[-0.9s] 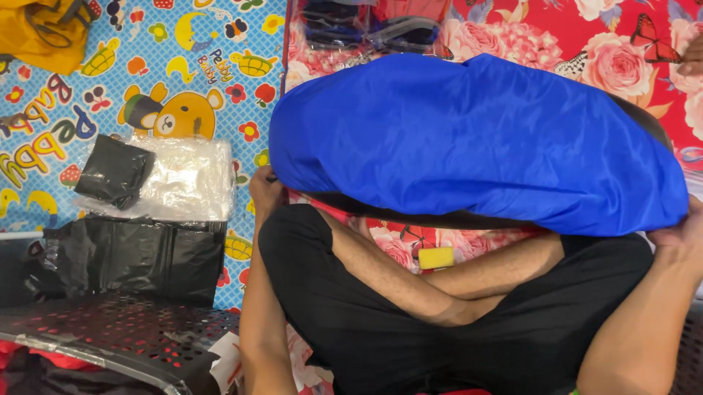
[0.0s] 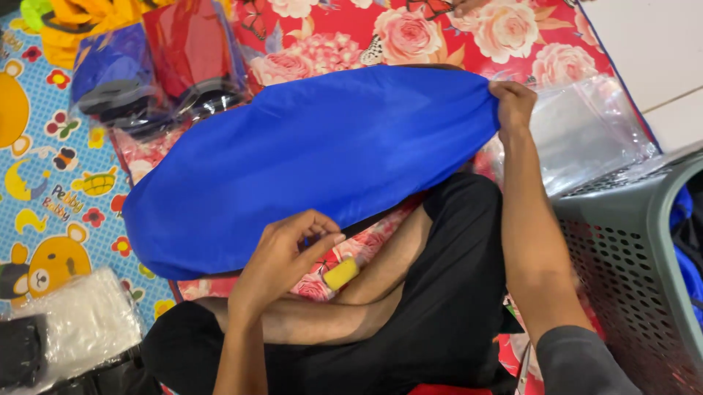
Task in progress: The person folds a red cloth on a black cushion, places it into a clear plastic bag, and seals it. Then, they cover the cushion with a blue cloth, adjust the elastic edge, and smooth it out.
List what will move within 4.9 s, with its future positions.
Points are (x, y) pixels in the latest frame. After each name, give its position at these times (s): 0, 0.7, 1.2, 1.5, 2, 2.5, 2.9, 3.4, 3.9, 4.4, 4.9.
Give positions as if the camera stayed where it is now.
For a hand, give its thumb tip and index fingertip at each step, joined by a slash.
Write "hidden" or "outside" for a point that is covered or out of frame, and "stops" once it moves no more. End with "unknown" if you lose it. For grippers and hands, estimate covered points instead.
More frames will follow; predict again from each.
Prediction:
blue cloth cover with elastic edge: (308, 165) (331, 155) (372, 122) (396, 130) (367, 139) (393, 131) (426, 105) (447, 95) (456, 90) (443, 100) (401, 123)
black cushion: (313, 176) (313, 176) (313, 176) (313, 176) (313, 176) (313, 176) (343, 155) (347, 150) (351, 149) (346, 153) (337, 161)
left hand: (340, 237)/(339, 237) (500, 63)/(482, 75) (497, 54)/(482, 57) (476, 45)/(467, 30) (456, 66)/(453, 67) (467, 54)/(462, 59) (506, 31)/(502, 35) (504, 21)/(503, 21) (502, 18)/(500, 19) (500, 27)/(498, 27) (482, 38)/(459, 40)
right hand: (490, 86)/(494, 84) (499, 80)/(498, 80) (501, 104)/(511, 115) (510, 110)/(508, 114) (504, 114)/(508, 120) (521, 102)/(517, 103) (565, 97)/(559, 111) (583, 78)/(555, 108) (595, 73)/(573, 72) (571, 64)/(552, 83) (529, 71)/(512, 80)

